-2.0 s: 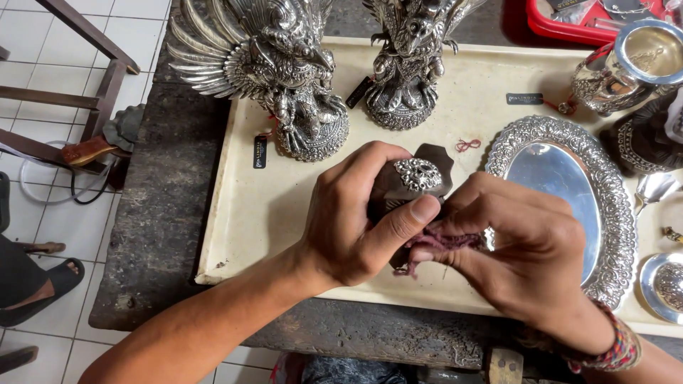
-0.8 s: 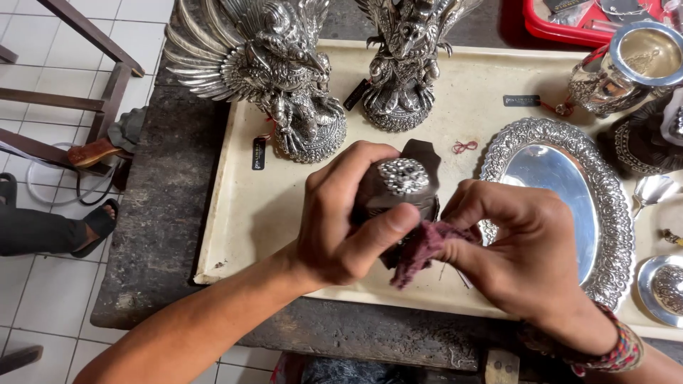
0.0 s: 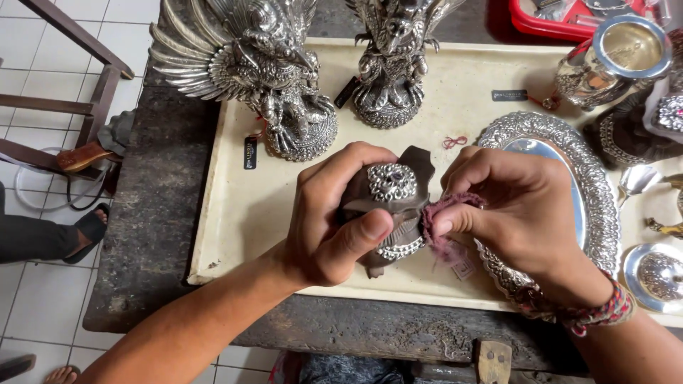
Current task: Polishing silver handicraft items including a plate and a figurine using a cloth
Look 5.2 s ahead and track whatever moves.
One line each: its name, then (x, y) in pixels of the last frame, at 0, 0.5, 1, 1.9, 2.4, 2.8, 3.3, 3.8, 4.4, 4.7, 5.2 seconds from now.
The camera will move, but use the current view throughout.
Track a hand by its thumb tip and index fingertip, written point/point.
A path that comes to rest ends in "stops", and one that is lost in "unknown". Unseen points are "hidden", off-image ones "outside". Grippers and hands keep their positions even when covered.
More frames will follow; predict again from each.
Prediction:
dark owl figurine with silver trim: (390, 209) (411, 179) (411, 160) (414, 173) (414, 181) (415, 183) (420, 190) (414, 181) (422, 179) (421, 178) (421, 185)
maroon polishing cloth: (446, 222) (452, 194) (489, 159) (467, 206) (458, 221) (470, 206) (474, 189) (468, 190) (481, 203) (466, 206) (469, 210)
left hand: (384, 219)/(395, 174) (417, 179)/(420, 153) (414, 152)/(422, 136) (417, 174)/(425, 152) (412, 181)/(429, 157) (410, 179)/(428, 155) (414, 182)/(431, 160) (408, 179)/(424, 157) (433, 173)/(423, 164) (431, 165)/(420, 165) (422, 171)/(425, 175)
right hand: (430, 231)/(454, 214) (438, 210)/(462, 187) (493, 172)/(501, 155) (464, 215)/(469, 189) (461, 229)/(468, 202) (464, 206)/(467, 194) (461, 198)/(474, 183) (470, 188)/(473, 180) (454, 223)/(436, 222) (450, 220)/(432, 221) (468, 230)/(439, 225)

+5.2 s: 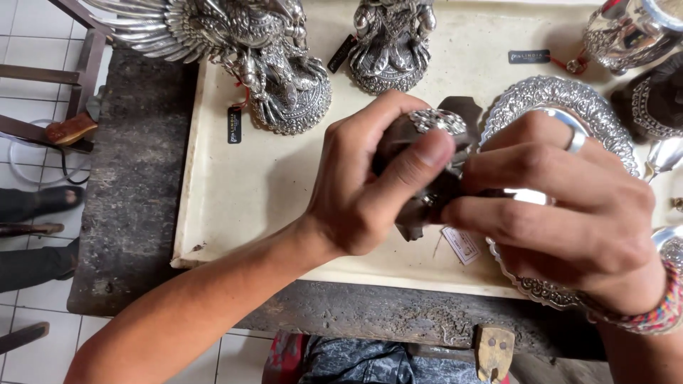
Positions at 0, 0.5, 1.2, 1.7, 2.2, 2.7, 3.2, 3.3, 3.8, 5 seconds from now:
dark owl figurine with silver trim: (429, 163) (417, 149) (420, 152) (421, 154) (431, 161) (426, 157) (416, 150) (414, 148) (415, 145) (411, 140)
maroon polishing cloth: (486, 193) (482, 187) (451, 182) (437, 198) (478, 183) (479, 183) (451, 186) (460, 166) (445, 174) (467, 126)
left hand: (432, 146)/(433, 149) (395, 115)/(410, 133) (404, 126)/(422, 134) (418, 134)/(426, 133) (438, 150)/(431, 139) (434, 147)/(428, 132) (417, 137)/(423, 127) (408, 125)/(417, 126) (394, 97)/(405, 136) (371, 78)/(410, 106)
right hand: (485, 219)/(449, 210) (466, 186)/(464, 192) (477, 196)/(459, 184) (453, 226)/(440, 208) (467, 195)/(439, 195) (468, 201)/(459, 193) (470, 165)/(462, 175) (485, 143)/(472, 161) (456, 183)/(450, 174) (491, 117)/(485, 137)

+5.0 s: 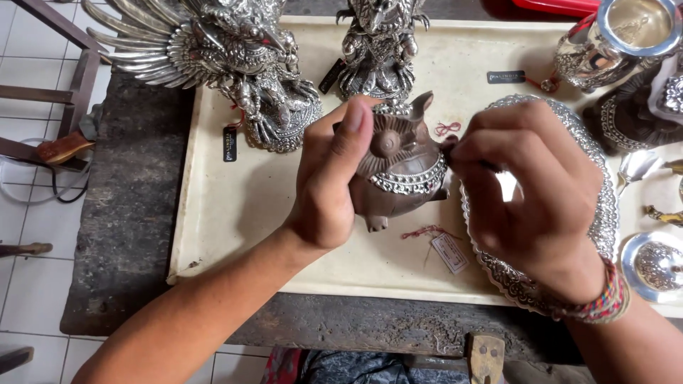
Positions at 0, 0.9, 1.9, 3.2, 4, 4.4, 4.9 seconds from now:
dark owl figurine with silver trim: (398, 162) (399, 168) (408, 171) (405, 173) (395, 162) (398, 167) (406, 181)
maroon polishing cloth: (449, 148) (436, 183) (451, 169) (430, 199) (449, 151) (448, 164) (440, 197)
left hand: (359, 109)/(396, 130) (381, 112)/(389, 159) (386, 134)/(402, 148) (407, 145)/(408, 164) (364, 116)/(373, 154) (364, 123)/(398, 134) (394, 170)/(417, 151)
right hand: (470, 140)/(466, 158) (445, 189)/(445, 184) (448, 168)/(456, 180) (452, 211)/(426, 210) (460, 152)/(466, 166) (475, 144)/(462, 164) (476, 175)/(455, 199)

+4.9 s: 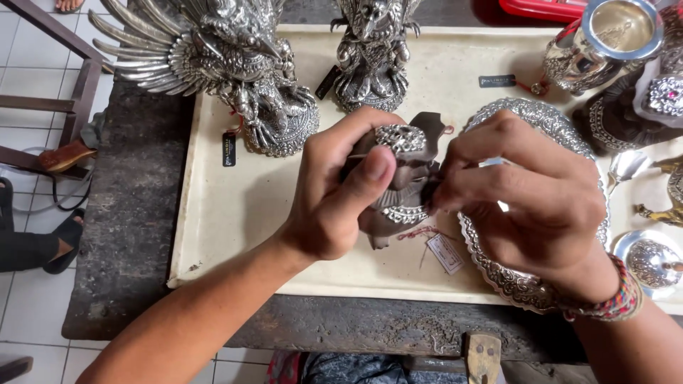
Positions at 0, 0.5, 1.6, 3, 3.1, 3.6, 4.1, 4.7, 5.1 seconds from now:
dark owl figurine with silver trim: (398, 178) (396, 174) (401, 176) (388, 166) (392, 167) (384, 160) (387, 162) (394, 172) (403, 177)
maroon polishing cloth: (432, 194) (423, 189) (407, 200) (416, 189) (436, 172) (430, 185) (441, 162) (438, 182) (424, 199)
left hand: (384, 166)/(409, 151) (380, 152)/(406, 140) (409, 152)/(404, 165) (377, 139)/(393, 160) (373, 132)/(390, 158) (356, 119)/(370, 152) (349, 125)/(390, 124) (369, 152)/(406, 133) (397, 175)/(411, 148)
right hand: (466, 172)/(447, 196) (449, 196)/(436, 207) (418, 214)/(417, 208) (440, 189)/(432, 196) (454, 161)/(447, 178) (443, 194)/(435, 185) (460, 148)/(453, 163) (459, 170)/(458, 186) (451, 178)/(443, 202)

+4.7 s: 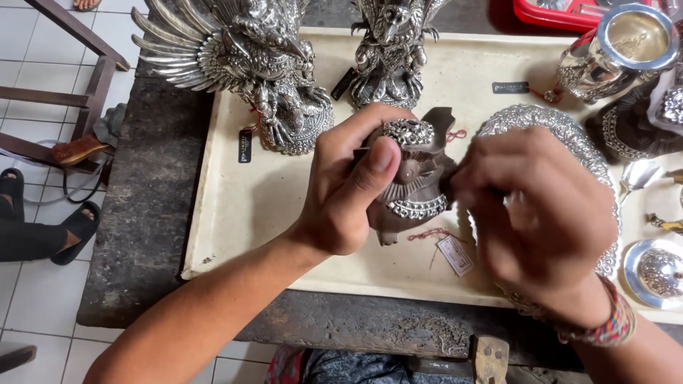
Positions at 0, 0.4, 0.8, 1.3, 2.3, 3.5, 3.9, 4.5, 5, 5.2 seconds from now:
dark owl figurine with silver trim: (409, 174) (418, 179) (444, 177) (435, 194) (423, 196) (432, 194) (433, 193) (433, 192) (426, 196) (429, 191)
maroon polishing cloth: (450, 185) (437, 200) (514, 125) (440, 196) (426, 183) (438, 172) (440, 170) (449, 181) stops
left hand: (388, 153)/(420, 137) (414, 175)/(425, 152) (467, 242)/(446, 142) (451, 245)/(437, 163) (441, 238)/(424, 172) (449, 241)/(421, 172) (446, 241)/(421, 174) stops
right hand: (471, 173)/(470, 189) (463, 181)/(455, 205) (512, 124)/(524, 126) (449, 200)/(440, 196) (436, 198)/(426, 200) (450, 170)/(434, 173) (451, 172)/(443, 177) (455, 177)/(449, 187) (435, 187)/(422, 189) (442, 217)/(433, 214)

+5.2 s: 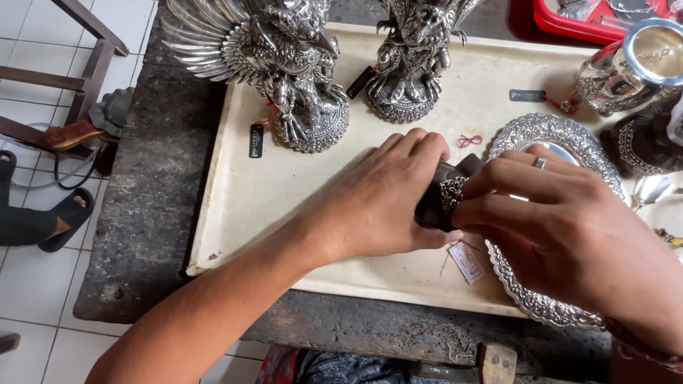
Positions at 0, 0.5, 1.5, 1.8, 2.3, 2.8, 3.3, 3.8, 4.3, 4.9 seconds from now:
maroon polishing cloth: (470, 186) (470, 186) hidden hidden (453, 194) (473, 189) (441, 197) hidden hidden hidden
right hand: (463, 221)/(453, 218) (476, 175)/(464, 185) (474, 214)/(465, 211) (446, 198)/(442, 195) (448, 184)/(441, 192) (478, 188)/(474, 198) (459, 204)/(440, 201) (466, 217)/(452, 213) (458, 200)/(439, 204) (457, 203)/(450, 207)

